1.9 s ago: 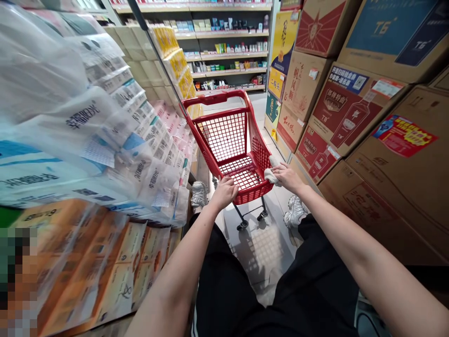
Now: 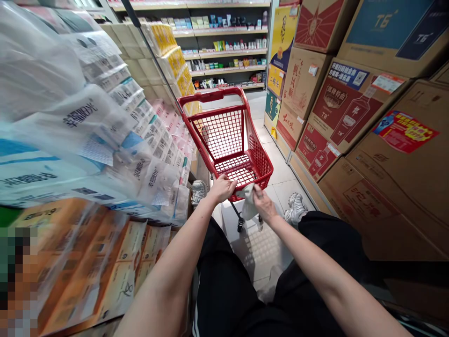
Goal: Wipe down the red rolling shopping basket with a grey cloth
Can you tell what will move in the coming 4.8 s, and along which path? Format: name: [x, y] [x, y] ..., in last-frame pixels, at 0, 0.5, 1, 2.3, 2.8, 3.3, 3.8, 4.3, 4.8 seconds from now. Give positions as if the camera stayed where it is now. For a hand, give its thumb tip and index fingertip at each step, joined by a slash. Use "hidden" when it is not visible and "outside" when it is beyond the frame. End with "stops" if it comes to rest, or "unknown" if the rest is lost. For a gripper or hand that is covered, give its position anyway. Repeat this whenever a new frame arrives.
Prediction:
grey cloth: [248, 199] [265, 190] [261, 194] [244, 197] [240, 202] [265, 193] [262, 201] [259, 179] [268, 172]
right hand: [258, 198]/[250, 187] [271, 192]/[266, 188] [268, 194]/[262, 192] [250, 196]/[246, 193] [244, 200]/[241, 197] [271, 195]/[266, 188] [269, 193]/[263, 187] [252, 185]/[250, 176] [266, 166]/[266, 157]

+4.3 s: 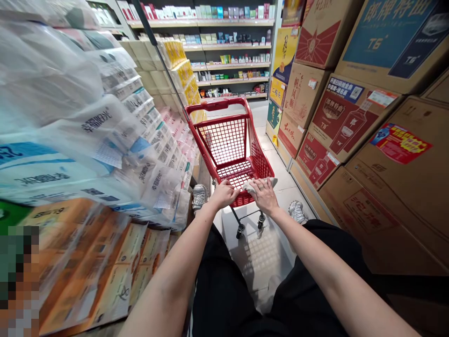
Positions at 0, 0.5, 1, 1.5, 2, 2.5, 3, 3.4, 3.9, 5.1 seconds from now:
red rolling shopping basket: [232, 156] [231, 155] [232, 154] [234, 158] [237, 153] [236, 153] [235, 152] [234, 153] [236, 153] [244, 156]
grey cloth: [260, 185] [269, 179] [271, 173] [278, 178] [275, 174] [273, 174] [261, 181] [275, 173] [269, 187] [279, 196]
left hand: [241, 190]/[236, 198] [241, 191]/[236, 200] [246, 188]/[241, 197] [254, 193]/[250, 201] [253, 189]/[249, 197] [251, 189]/[248, 196] [252, 185]/[252, 186] [252, 185]/[252, 181] [250, 181]/[252, 176] [265, 185]/[261, 185]
right hand: [253, 191]/[251, 182] [267, 173]/[267, 164] [266, 177]/[267, 173] [271, 179]/[272, 175] [275, 170]/[277, 164] [274, 168]/[276, 160] [268, 182]/[262, 171] [269, 182]/[264, 177] [266, 188]/[259, 183] [270, 200]/[271, 193]

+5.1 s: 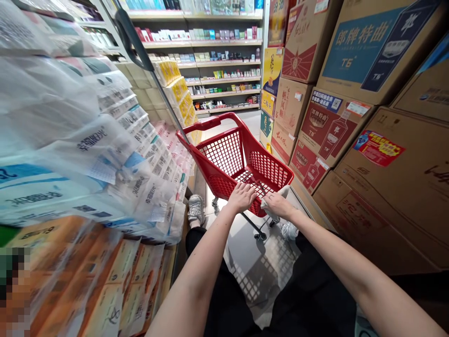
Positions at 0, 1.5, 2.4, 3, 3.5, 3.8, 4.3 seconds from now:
grey cloth: [272, 203] [260, 197] [261, 208] [250, 209] [249, 211] [259, 207] [262, 197]
left hand: [257, 194]/[254, 194] [248, 192]/[251, 195] [251, 189]/[251, 193] stops
right hand: [263, 208]/[264, 201] [264, 198]/[258, 191] [263, 216]/[264, 210] [254, 204]/[258, 204] [257, 202]/[261, 203] [266, 195]/[270, 195] [258, 189]/[258, 191]

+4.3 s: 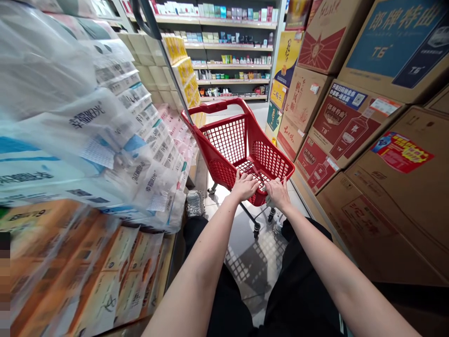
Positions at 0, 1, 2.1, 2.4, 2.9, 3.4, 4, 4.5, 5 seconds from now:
red rolling shopping basket: [239, 154] [241, 158] [246, 159] stops
grey cloth: [269, 195] [271, 197] [279, 195] [290, 198] [276, 196] [277, 197] [276, 197] [275, 196] [268, 191]
left hand: [259, 184]/[257, 187] [261, 188]/[258, 189] [264, 189]/[259, 184] [266, 187]/[262, 183] [272, 185]/[267, 183] [267, 181]/[264, 177] [259, 176]/[253, 174] [263, 178]/[257, 175] [264, 179]/[257, 178]
right hand: [267, 186]/[266, 188] [271, 184]/[270, 185] [280, 202]/[277, 194] [299, 188]/[296, 183] [277, 193]/[278, 186] [275, 193]/[278, 188] [274, 190]/[279, 188] [276, 192]/[274, 181] [270, 185]/[269, 180]

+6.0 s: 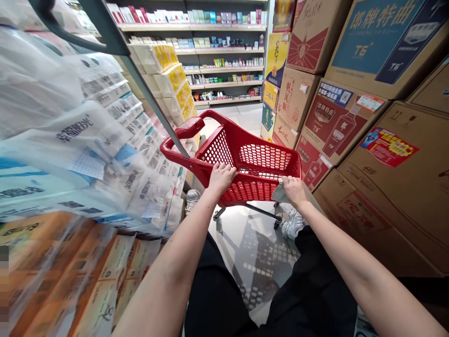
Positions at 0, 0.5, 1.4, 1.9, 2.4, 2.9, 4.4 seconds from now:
grey cloth: [280, 191] [262, 188] [275, 188] [273, 185] [248, 189] [253, 187] [248, 188]
left hand: [238, 173]/[235, 174] [237, 179]/[234, 180] [227, 176]/[224, 176] [220, 173]/[217, 174] [222, 179]/[219, 179] stops
right hand: [282, 184]/[283, 179] [267, 185]/[261, 176] [280, 182]/[281, 180] [273, 180]/[277, 178] [250, 182]/[250, 179] [247, 181]/[247, 172] [242, 181]/[248, 178]

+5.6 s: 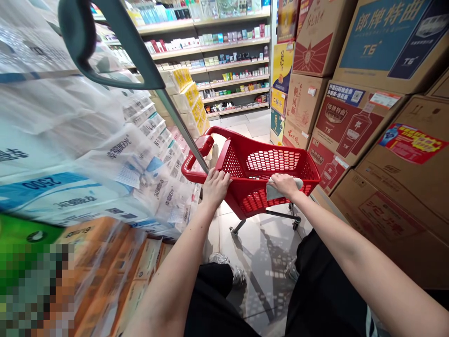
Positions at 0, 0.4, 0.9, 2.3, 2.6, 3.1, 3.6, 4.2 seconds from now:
grey cloth: [276, 189] [243, 191] [293, 190] [290, 191] [291, 193] [282, 198] [272, 201] [269, 206]
right hand: [268, 184]/[273, 181] [236, 184]/[241, 181] [292, 183]/[295, 180] [298, 191]/[295, 182] [289, 196]/[285, 191] [282, 194]/[279, 193] [277, 195]/[273, 190] [273, 200]/[270, 195]

